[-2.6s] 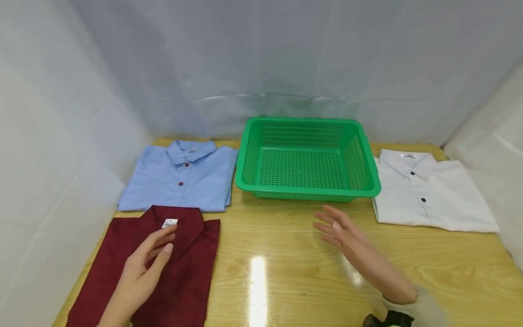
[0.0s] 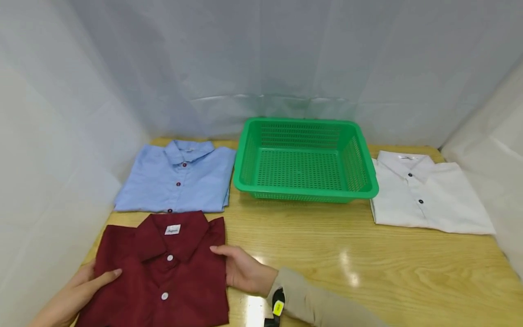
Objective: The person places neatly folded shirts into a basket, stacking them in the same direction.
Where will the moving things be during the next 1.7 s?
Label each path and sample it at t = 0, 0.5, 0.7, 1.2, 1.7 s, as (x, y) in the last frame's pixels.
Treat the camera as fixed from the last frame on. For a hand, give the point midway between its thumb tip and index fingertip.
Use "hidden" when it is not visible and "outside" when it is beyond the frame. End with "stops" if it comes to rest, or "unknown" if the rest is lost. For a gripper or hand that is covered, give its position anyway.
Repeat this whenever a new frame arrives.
folded maroon shirt: (162, 278) (172, 290) (178, 292) (208, 279) (249, 263)
left hand: (120, 260) (127, 263) (134, 262) (158, 250) (186, 229)
right hand: (200, 246) (214, 258) (221, 258) (250, 248) (292, 234)

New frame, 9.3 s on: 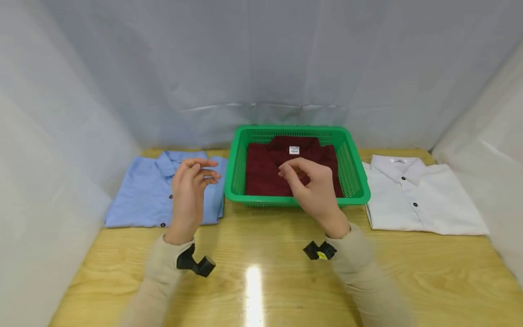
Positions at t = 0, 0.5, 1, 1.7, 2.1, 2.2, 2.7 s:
folded light blue shirt: (167, 192) (167, 192) (167, 192) (170, 192) (170, 191) (170, 192) (170, 208)

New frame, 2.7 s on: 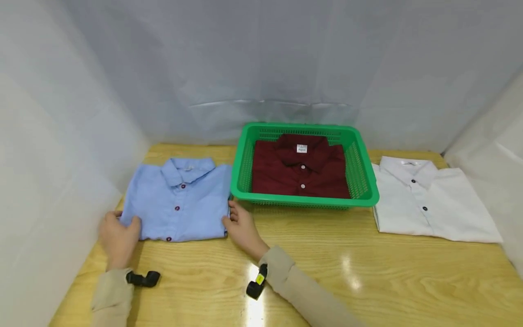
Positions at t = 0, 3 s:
folded light blue shirt: (177, 203) (174, 263)
left hand: (126, 215) (124, 242)
right hand: (220, 207) (223, 218)

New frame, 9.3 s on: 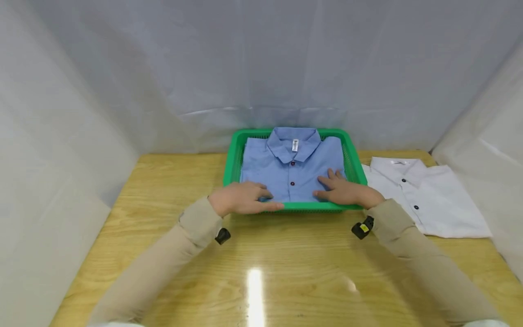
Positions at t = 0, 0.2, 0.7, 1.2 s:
left hand: (270, 200) (267, 206) (262, 210) (260, 211)
right hand: (308, 183) (307, 185) (319, 186) (313, 144)

